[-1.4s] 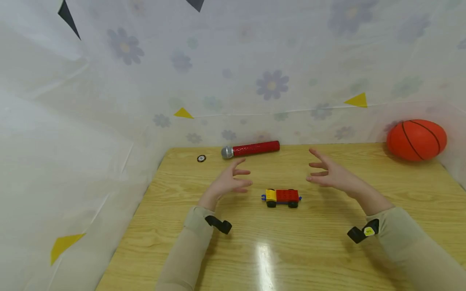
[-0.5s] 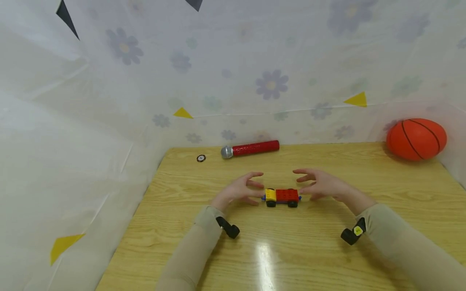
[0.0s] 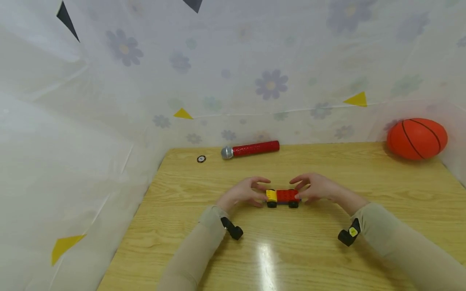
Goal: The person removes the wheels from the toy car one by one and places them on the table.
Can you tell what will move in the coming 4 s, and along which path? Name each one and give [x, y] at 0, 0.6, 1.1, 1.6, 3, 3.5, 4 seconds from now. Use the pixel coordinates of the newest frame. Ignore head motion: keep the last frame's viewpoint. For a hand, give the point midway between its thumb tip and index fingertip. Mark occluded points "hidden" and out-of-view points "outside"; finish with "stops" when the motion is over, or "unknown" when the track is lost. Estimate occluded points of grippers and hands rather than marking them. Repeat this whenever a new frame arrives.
red and yellow toy car: [282, 196] [283, 197] [284, 194] [283, 186] [282, 172] stops
black toy wheel: hidden hidden hidden [293, 179] [294, 170] stops
black toy wheel: [272, 205] [272, 206] [273, 202] [271, 194] [267, 173] [267, 169] [267, 167]
left hand: [271, 190] [273, 195] [273, 191] [272, 184] [269, 163] [269, 160] [269, 158]
right hand: [294, 190] [295, 194] [298, 191] [300, 183] [298, 175] [296, 174] [294, 176]

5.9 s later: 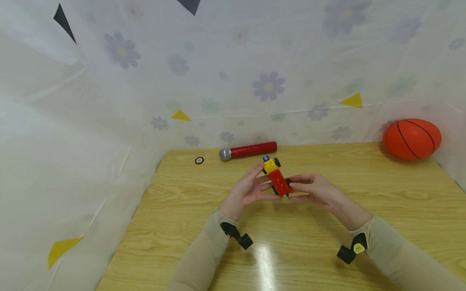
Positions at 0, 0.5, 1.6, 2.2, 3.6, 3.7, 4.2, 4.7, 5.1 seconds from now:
black toy wheel: [289, 183] [289, 186] [291, 187] [292, 187] [304, 174] [305, 173] [310, 174] [312, 177] [314, 181]
right hand: [291, 181] [290, 185] [291, 190] [292, 190] [307, 172] [309, 171] [313, 171] [315, 176] [317, 180]

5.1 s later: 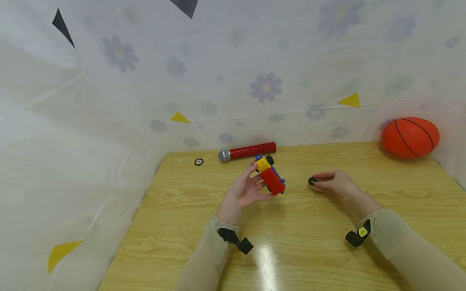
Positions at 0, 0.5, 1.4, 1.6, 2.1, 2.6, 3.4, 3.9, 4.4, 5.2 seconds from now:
red and yellow toy car: [270, 175] [270, 174] [269, 173] [268, 173] [265, 171] [266, 179] [275, 186] [274, 184] [275, 178] [277, 178]
black toy wheel: [270, 160] [269, 159] [270, 158] [270, 158] [269, 157] [272, 167] [281, 173] [282, 171] [284, 167] [287, 166]
black toy wheel: hidden hidden hidden hidden hidden hidden [264, 173] [265, 172] [267, 164] [269, 164]
left hand: [259, 161] [259, 161] [260, 158] [259, 159] [259, 157] [263, 164] [273, 170] [272, 177] [274, 184] [272, 175]
right hand: [316, 180] [316, 184] [315, 185] [317, 182] [308, 165] [294, 163] [284, 170] [285, 170] [287, 164] [288, 164]

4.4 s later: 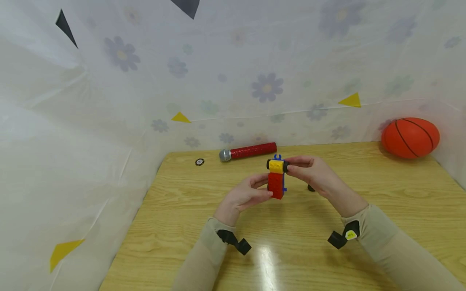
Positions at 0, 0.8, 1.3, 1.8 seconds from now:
left hand: [275, 184] [273, 174] [276, 176] [277, 177]

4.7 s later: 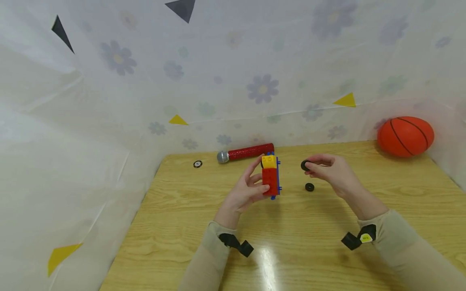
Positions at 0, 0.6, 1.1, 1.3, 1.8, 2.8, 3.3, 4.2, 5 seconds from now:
black toy wheel: [305, 165] [317, 171] [325, 172] [327, 175] [330, 179] [327, 186] [327, 187] [328, 187] hidden
black toy wheel: hidden hidden hidden hidden hidden hidden [269, 157] [281, 169] [286, 179]
right hand: [307, 163] [320, 169] [329, 170] [329, 172] [331, 179] [329, 186] [329, 186] [314, 164] [295, 171]

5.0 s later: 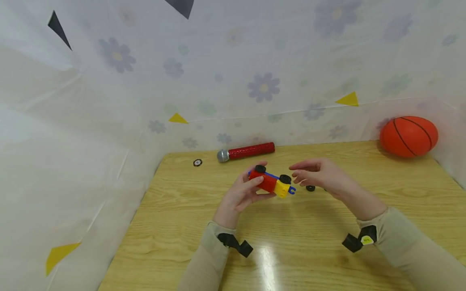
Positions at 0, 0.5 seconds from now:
right hand: [295, 171] [286, 176]

